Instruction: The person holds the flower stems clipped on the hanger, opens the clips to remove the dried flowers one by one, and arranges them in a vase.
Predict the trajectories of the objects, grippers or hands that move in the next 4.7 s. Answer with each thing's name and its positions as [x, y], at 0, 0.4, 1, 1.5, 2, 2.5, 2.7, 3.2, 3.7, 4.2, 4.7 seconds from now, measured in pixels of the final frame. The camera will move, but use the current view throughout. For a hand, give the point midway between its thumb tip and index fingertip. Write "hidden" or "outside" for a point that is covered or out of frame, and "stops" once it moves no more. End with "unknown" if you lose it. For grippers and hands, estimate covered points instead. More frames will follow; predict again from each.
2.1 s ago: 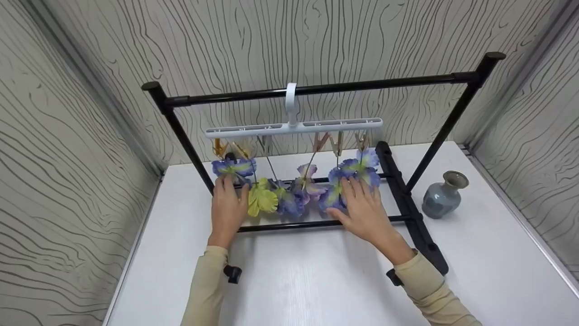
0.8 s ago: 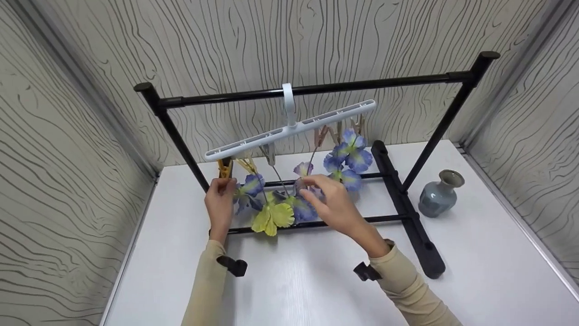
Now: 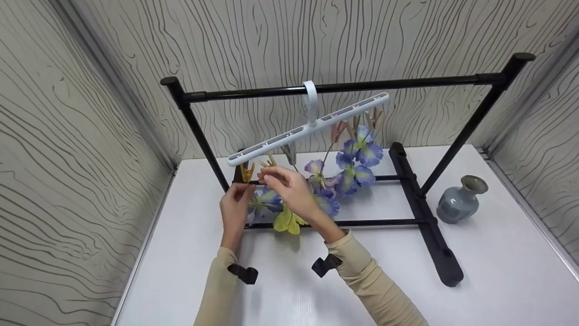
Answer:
blue iris flower: [263, 202] [261, 211] [260, 220] [262, 226] [269, 226] [267, 231] [267, 236] [265, 248] [273, 250] [235, 228] [234, 213]
orange clip: [246, 172] [247, 172] [248, 173] [245, 174] [242, 171] [245, 171] [244, 170] [240, 140] stops
left hand: [260, 194] [261, 197] [263, 200] [262, 201] [264, 202] [267, 204] [268, 206] [271, 209] [286, 212] [289, 217] [291, 215]
right hand: [269, 182] [265, 175] [258, 170] [256, 171] [256, 170] [257, 170] [257, 168] [265, 175] [286, 190] [309, 202] [323, 215]

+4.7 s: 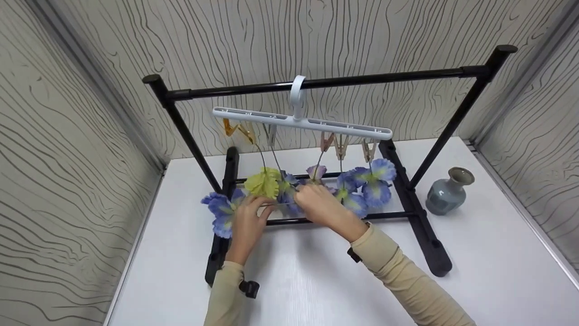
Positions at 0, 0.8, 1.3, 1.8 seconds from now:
blue iris flower: [223, 211] [229, 168] [286, 119] [447, 66]
left hand: [281, 211] [279, 207] [276, 190] [285, 180]
right hand: [313, 210] [323, 195] [358, 185] [414, 173]

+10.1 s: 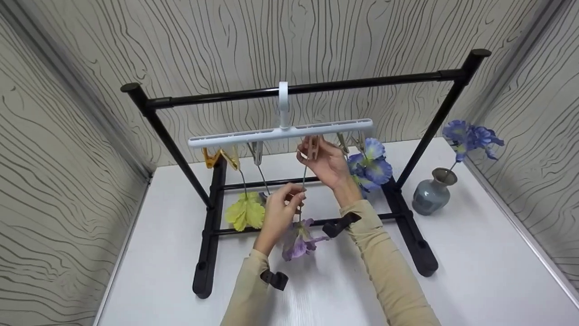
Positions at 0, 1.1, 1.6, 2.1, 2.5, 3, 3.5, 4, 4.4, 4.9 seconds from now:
purple iris flower: [301, 240] [300, 246] [296, 246] [288, 235] [261, 216] [253, 212] [256, 200] [269, 173] [307, 135] [413, 99]
left hand: [312, 200] [310, 201] [312, 201] [312, 204] [313, 207] [311, 209] [317, 207] [312, 217] [301, 212] [286, 199]
right hand: [322, 145] [329, 150] [321, 167] [334, 183] [338, 195] [344, 204] [345, 202] [354, 191] [369, 184] [399, 179]

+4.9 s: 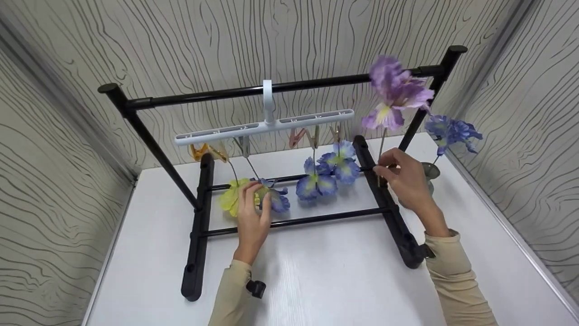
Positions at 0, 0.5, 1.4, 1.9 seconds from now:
purple iris flower: [395, 95] [473, 79] [541, 118] [536, 123]
left hand: [274, 198] [267, 184] [297, 164] [317, 159]
right hand: [384, 174] [418, 159] [454, 150] [453, 151]

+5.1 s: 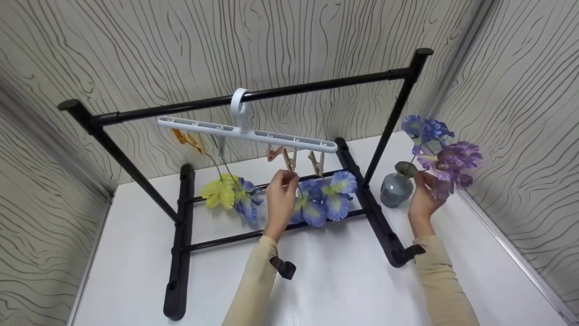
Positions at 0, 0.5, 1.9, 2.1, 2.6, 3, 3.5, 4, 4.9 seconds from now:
blue iris flower: [309, 206] [310, 206] [311, 226] [311, 230] [308, 233] [310, 233] [310, 233] [311, 236] [307, 241]
left hand: [304, 184] [304, 186] [306, 194] [307, 196] [308, 197] [310, 200] [309, 205] [310, 208] [307, 210]
right hand: [425, 180] [410, 190] [313, 170] [308, 164] [297, 157] [297, 154] [297, 152] [299, 150] [301, 147]

